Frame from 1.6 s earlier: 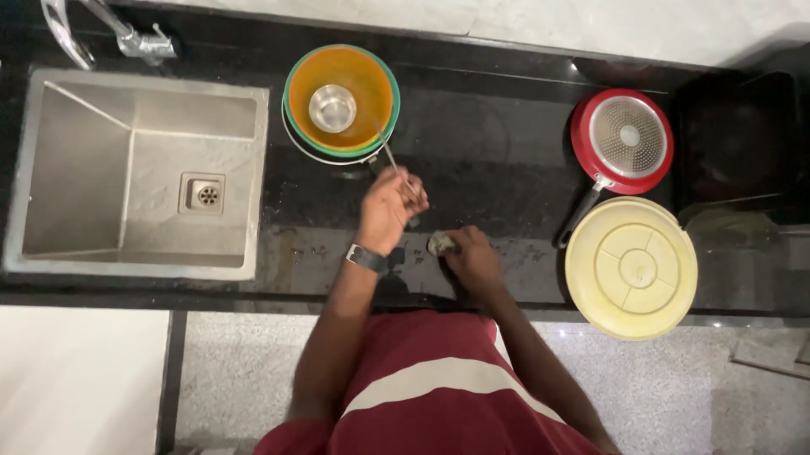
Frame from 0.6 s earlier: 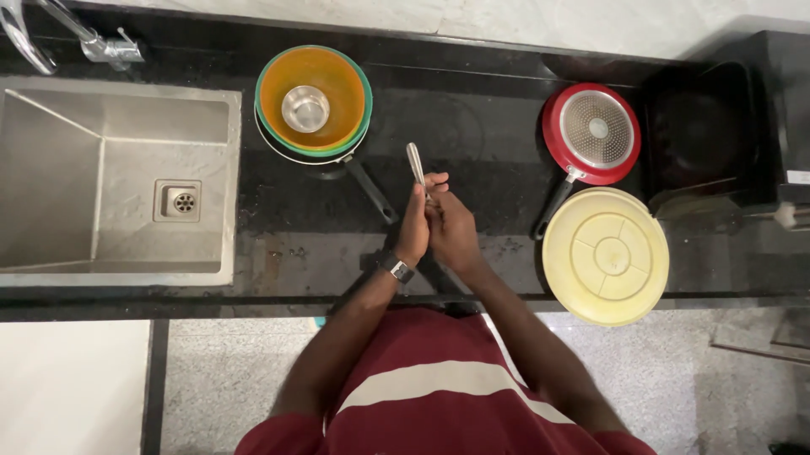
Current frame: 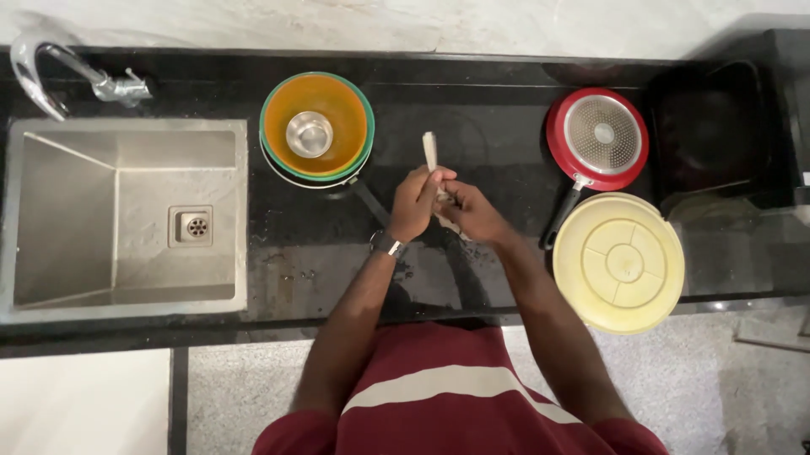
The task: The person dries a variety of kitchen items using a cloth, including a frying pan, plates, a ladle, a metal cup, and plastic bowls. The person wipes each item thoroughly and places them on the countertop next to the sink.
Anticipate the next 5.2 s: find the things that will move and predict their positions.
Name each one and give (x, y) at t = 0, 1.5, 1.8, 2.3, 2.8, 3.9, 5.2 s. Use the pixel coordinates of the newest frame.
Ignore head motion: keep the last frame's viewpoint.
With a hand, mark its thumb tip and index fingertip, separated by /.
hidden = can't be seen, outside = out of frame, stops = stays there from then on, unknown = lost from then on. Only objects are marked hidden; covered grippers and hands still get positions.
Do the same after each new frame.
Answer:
metal spoon: (433, 167) (409, 210) (398, 197) (437, 208) (460, 224) (378, 198) (464, 243)
crumpled grey cloth: (447, 212) (449, 224) (455, 222) (435, 234) (447, 243) (441, 277) (448, 261)
left hand: (437, 172)/(448, 175) (419, 189)/(427, 193) (399, 179)/(414, 185) (423, 195)/(464, 181) (443, 209)/(454, 251) (340, 159)/(354, 168) (425, 211)/(427, 215)
right hand: (437, 207)/(429, 200) (454, 191)/(435, 198) (448, 228)/(461, 199) (433, 241)/(432, 210) (436, 247)/(445, 220) (429, 265)/(432, 274) (458, 270)/(466, 246)

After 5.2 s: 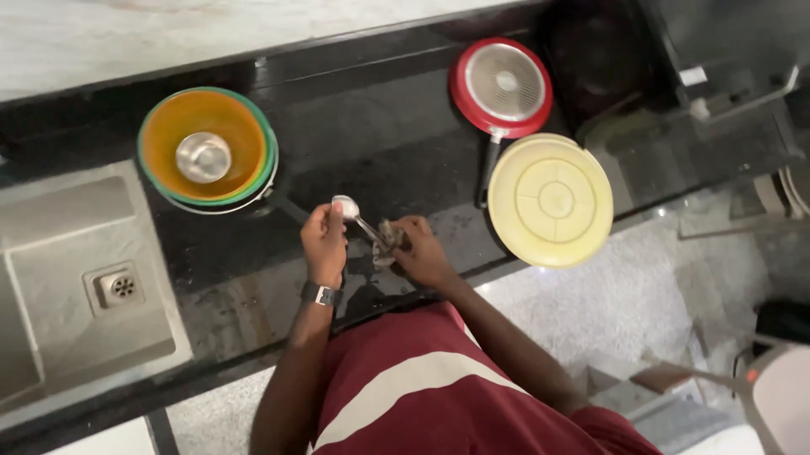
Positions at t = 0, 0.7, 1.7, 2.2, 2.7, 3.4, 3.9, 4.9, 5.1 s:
metal spoon: (364, 226) (518, 190) (538, 196) stops
crumpled grey cloth: (386, 244) (380, 240) (380, 240) (376, 247) (351, 242) (377, 190) (369, 206) (358, 266) (357, 222)
small steel cup: (202, 158) (202, 158) (192, 174) (197, 156) (337, 220) (369, 220) (339, 221) (341, 227) (341, 235)
left hand: (338, 206)/(343, 208) (351, 212)/(355, 209) (221, 191)/(204, 178) (167, 168)/(181, 163) (323, 217)/(337, 229) (360, 240)/(370, 238) (314, 230)/(339, 224) (299, 223)/(331, 205) (300, 221)/(330, 201)
right hand: (395, 250)/(393, 224) (519, 215)/(514, 207) (452, 220)/(449, 210) (375, 259)/(367, 234) (339, 256)/(329, 228) (381, 185)/(357, 194) (355, 216)/(359, 167) (360, 271)/(337, 248) (357, 244)/(358, 219)

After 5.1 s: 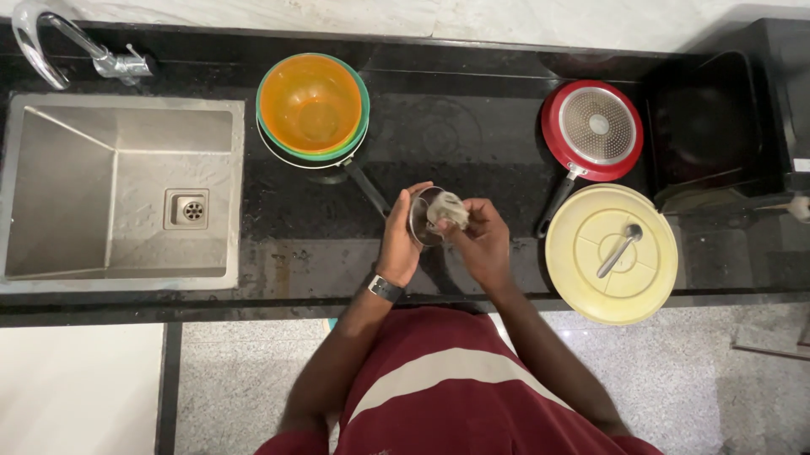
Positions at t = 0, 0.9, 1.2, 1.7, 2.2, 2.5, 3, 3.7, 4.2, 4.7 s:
crumpled grey cloth: (447, 211) (434, 265) (443, 214) (440, 241) (449, 275) (439, 254) (444, 260) (449, 270) (449, 270) (444, 259)
small steel cup: (430, 216) (434, 237) (438, 229) (435, 224) (423, 217) (417, 215) (474, 255) (518, 115) (513, 102) (503, 103)
left hand: (400, 191)/(430, 183) (430, 211)/(433, 230) (426, 201)/(435, 211) (429, 211)/(436, 200) (418, 223)/(424, 198) (379, 197)/(404, 192) (454, 225)/(466, 229) (354, 213)/(372, 211) (309, 153)/(290, 169) (288, 149)/(280, 161)
right hand: (442, 229)/(451, 207) (452, 259)/(430, 255) (444, 234)/(438, 229) (441, 237)/(438, 223) (450, 255)/(431, 249) (443, 252)/(443, 240) (453, 289)/(478, 228) (504, 129)/(536, 111) (498, 123)/(539, 97) (438, 259)/(449, 233)

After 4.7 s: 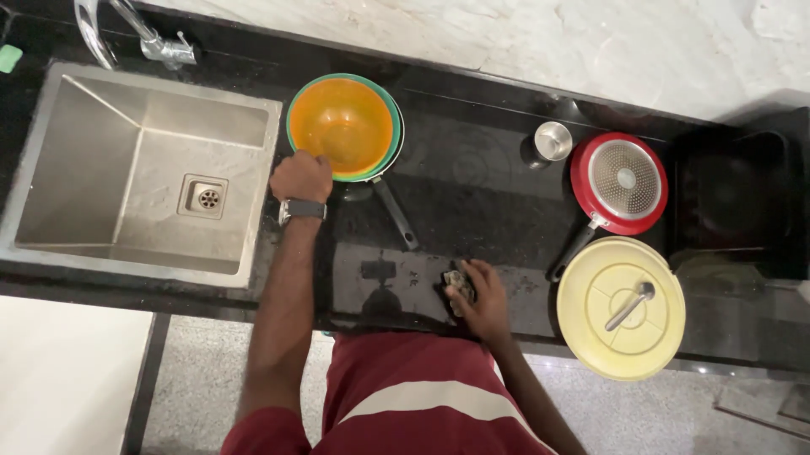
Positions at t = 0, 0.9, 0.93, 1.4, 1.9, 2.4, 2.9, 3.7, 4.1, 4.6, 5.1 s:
crumpled grey cloth: (458, 288) (447, 284) (447, 284) (448, 283) (448, 281) (448, 282) (418, 182) (425, 245) (428, 277) (426, 283) (426, 290)
nested orange and lime green plastic bowls: (340, 128) (339, 131) (339, 132) (341, 131) (340, 126) (335, 129) (341, 130) (377, 216) (374, 246) (369, 246) (395, 238)
left hand: (318, 156)/(307, 166) (321, 151)/(313, 167) (321, 151)/(313, 166) (317, 148)/(299, 153) (305, 139)/(298, 144) (302, 135)/(298, 138) (300, 130)/(287, 120) (346, 237)/(323, 198) (310, 261)/(321, 222) (308, 241)/(322, 212) (348, 243)/(345, 213)
right hand: (452, 287)/(466, 263) (448, 300)/(451, 273) (448, 300)/(451, 274) (449, 297)/(452, 273) (449, 296)/(452, 271) (454, 294)/(453, 272) (421, 173)/(419, 144) (427, 212)/(435, 217) (420, 245)/(420, 242) (419, 253)/(430, 258) (414, 250)/(433, 240)

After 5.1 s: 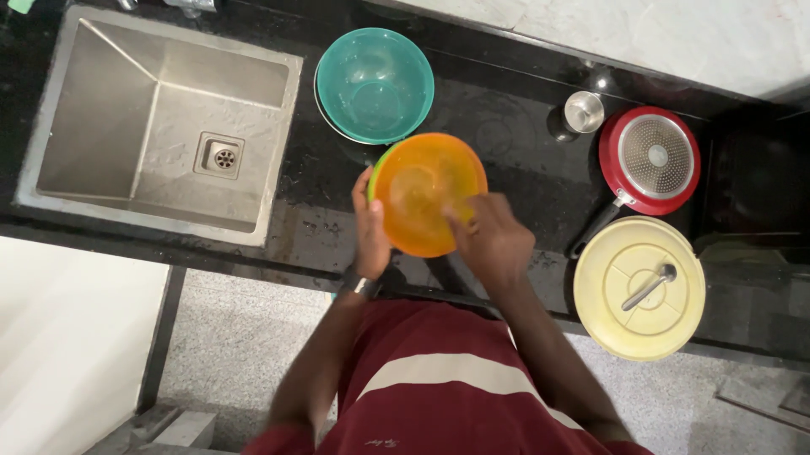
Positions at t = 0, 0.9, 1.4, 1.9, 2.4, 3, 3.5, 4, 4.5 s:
crumpled grey cloth: (452, 253) (454, 268) (446, 279) (495, 241) (515, 228) stops
nested orange and lime green plastic bowls: (428, 195) (431, 188) (433, 201) (415, 206) (426, 249) (417, 268) (411, 259) (408, 243) (391, 218)
left hand: (375, 200)/(371, 170) (409, 218)/(397, 167) (396, 225)/(404, 187) (351, 203)/(399, 187) (392, 222)/(410, 220) (416, 209)/(436, 213) (391, 223)/(407, 208) (400, 194)/(420, 183) (379, 211)/(377, 174)
right hand: (445, 210)/(464, 201) (440, 249)/(440, 239) (430, 269)/(444, 260) (491, 223)/(494, 215) (452, 217)/(448, 203) (436, 243)/(419, 231) (439, 225)/(443, 208) (421, 198)/(420, 197) (405, 206)/(409, 201)

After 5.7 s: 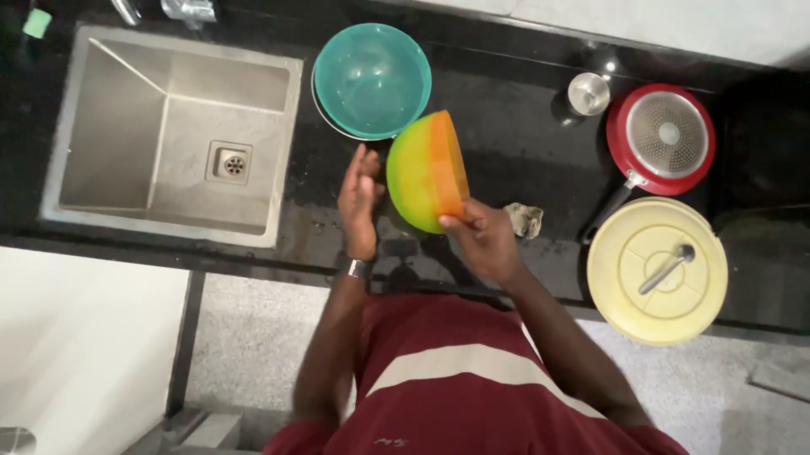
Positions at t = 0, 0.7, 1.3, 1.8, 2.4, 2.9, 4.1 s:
nested orange and lime green plastic bowls: (428, 172) (435, 217) (449, 226) (463, 193) (451, 169) (450, 198) (444, 202)
left hand: (366, 178)/(359, 146) (452, 270)/(423, 179) (464, 272)/(447, 188) (390, 192)/(442, 186) (472, 227)/(403, 143) (423, 216)/(420, 167) (390, 219)/(427, 201)
right hand: (442, 216)/(436, 205) (445, 219)/(450, 237) (473, 220)/(465, 231) (457, 264)/(461, 251) (490, 203)/(472, 193) (474, 228)/(462, 216) (468, 264)/(465, 255)

